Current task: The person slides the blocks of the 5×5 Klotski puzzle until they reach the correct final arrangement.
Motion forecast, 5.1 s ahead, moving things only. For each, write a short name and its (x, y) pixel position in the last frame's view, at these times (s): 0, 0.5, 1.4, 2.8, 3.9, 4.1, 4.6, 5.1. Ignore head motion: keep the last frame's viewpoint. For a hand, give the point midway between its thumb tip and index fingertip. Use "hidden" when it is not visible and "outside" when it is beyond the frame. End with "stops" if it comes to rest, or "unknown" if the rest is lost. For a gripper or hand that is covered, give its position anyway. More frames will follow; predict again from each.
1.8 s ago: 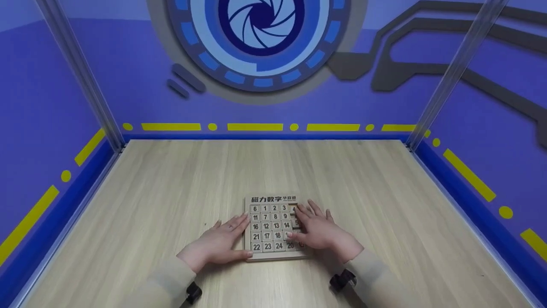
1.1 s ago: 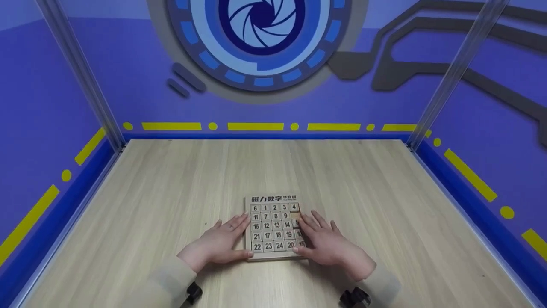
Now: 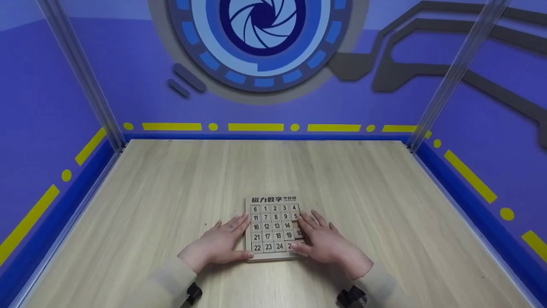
number 20 tile: (290, 246) (290, 246) (290, 246) (290, 246) (293, 246) (298, 246) stops
right hand: (298, 233) (300, 249) (300, 245) unknown

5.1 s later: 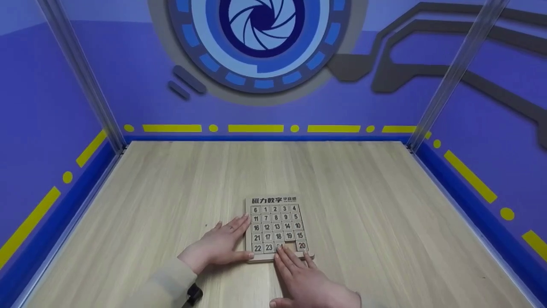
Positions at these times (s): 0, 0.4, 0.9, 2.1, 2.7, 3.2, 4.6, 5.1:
number 24 tile: (279, 247) (283, 247) (291, 246) stops
number 23 tile: (268, 247) (268, 247) (268, 247) (278, 246) stops
right hand: (275, 281) (278, 281) (287, 279) (272, 281) (271, 279) (256, 279) (250, 268) (250, 273)

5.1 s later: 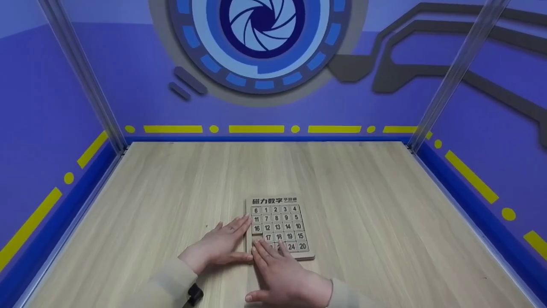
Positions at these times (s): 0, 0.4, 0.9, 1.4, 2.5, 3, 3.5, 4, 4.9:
right hand: (251, 273) (252, 281) (252, 256) (252, 258) (251, 242) (250, 252) (253, 240) unknown

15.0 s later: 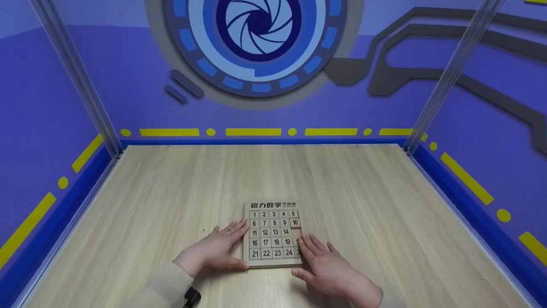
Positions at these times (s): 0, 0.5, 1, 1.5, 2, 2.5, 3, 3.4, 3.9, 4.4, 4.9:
number 20 tile: (299, 252) (299, 252) (299, 251) (300, 251) (298, 242) stops
right hand: (298, 257) (295, 258) (296, 254) (298, 270) (295, 259) (288, 273) (295, 272) (299, 270) (277, 275) (296, 269) (285, 271)

